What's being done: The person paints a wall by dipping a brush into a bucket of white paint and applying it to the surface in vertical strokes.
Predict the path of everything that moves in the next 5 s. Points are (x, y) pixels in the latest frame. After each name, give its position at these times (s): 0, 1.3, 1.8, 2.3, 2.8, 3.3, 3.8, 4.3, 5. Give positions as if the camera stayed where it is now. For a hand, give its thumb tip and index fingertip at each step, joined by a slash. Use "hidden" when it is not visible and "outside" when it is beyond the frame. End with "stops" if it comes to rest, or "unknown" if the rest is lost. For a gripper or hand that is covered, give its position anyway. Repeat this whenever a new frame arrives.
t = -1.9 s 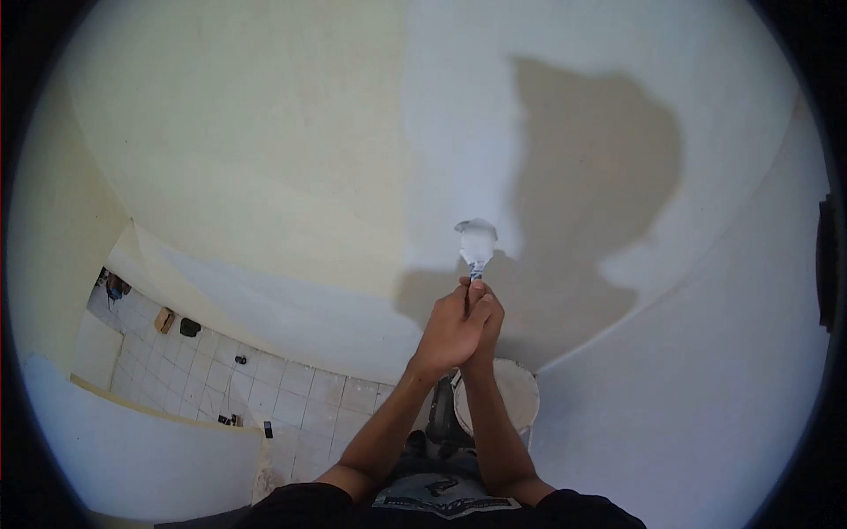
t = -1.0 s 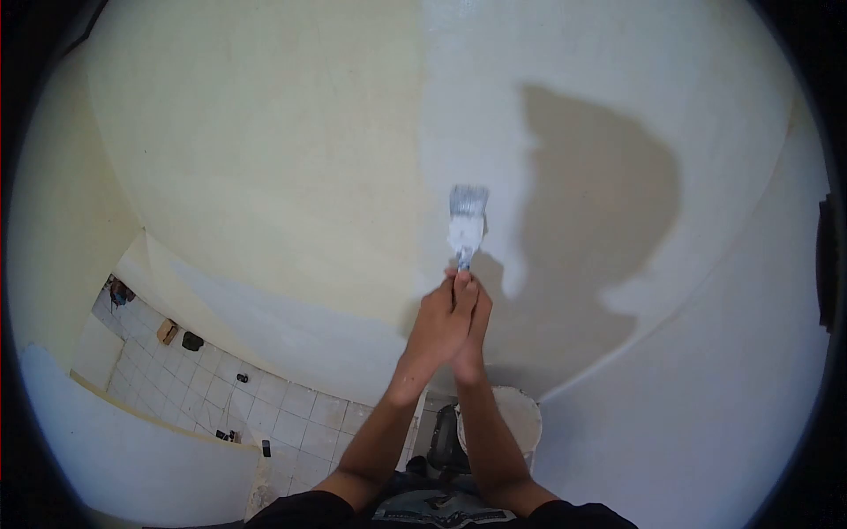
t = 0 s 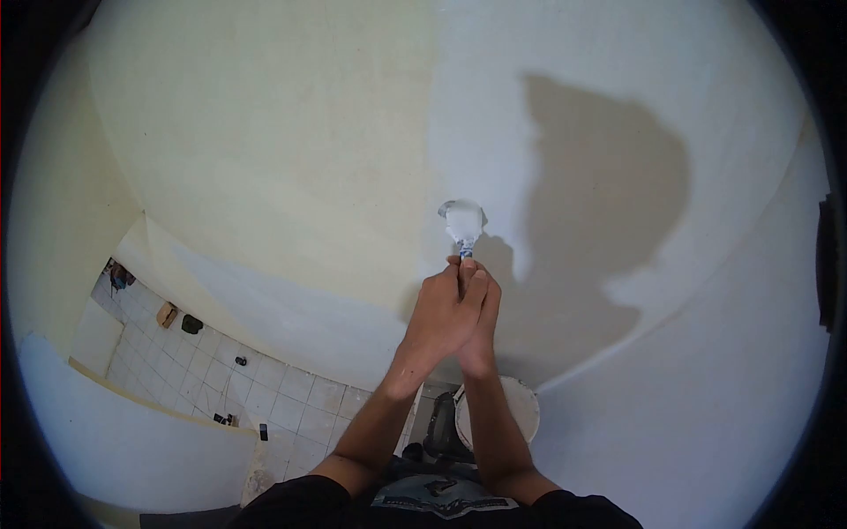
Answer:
paint brush: (463, 227) (441, 254) (441, 246) (440, 322) (503, 393) (498, 400) (500, 397) (519, 389) (490, 257)
left hand: (480, 269)/(469, 283) (449, 303)/(469, 313) (436, 289)/(455, 301) (449, 335)/(458, 352) (507, 402)/(507, 415) (503, 404)/(502, 411) (504, 405)/(504, 412) (524, 406)/(520, 414) (506, 304)/(505, 319)
right hand: (471, 264)/(450, 266) (443, 307)/(448, 295) (443, 297)/(445, 296) (446, 343)/(446, 352) (499, 407)/(493, 411) (495, 409)/(491, 416) (497, 407)/(492, 411) (516, 410)/(508, 412) (493, 302)/(478, 300)

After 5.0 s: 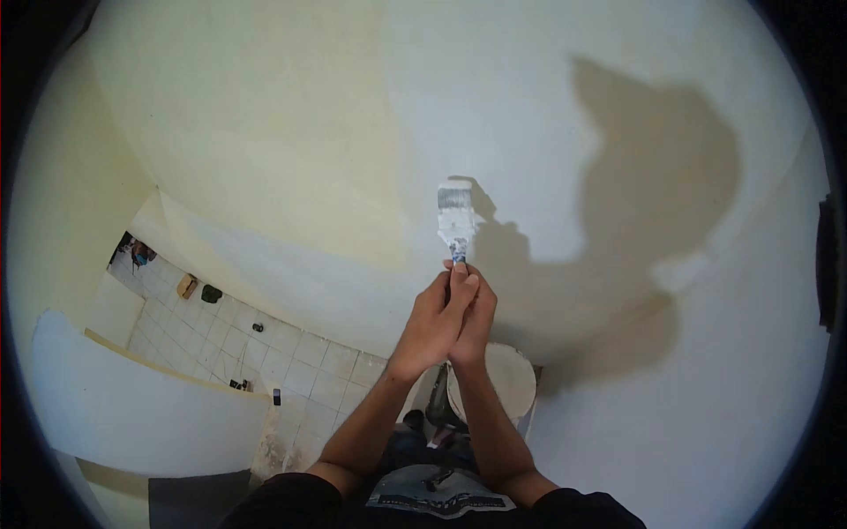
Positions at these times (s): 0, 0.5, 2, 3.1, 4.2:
paint brush: (457, 224) (417, 162) (407, 75) (417, 237) (416, 234)
left hand: (468, 274)/(473, 290) (424, 212)/(429, 233) (414, 117)/(421, 135) (420, 261)/(420, 276) (419, 262)/(418, 275)
right hand: (457, 272)/(447, 268) (415, 213)/(411, 205) (405, 114)/(396, 126) (410, 264)/(403, 273) (410, 264)/(402, 269)

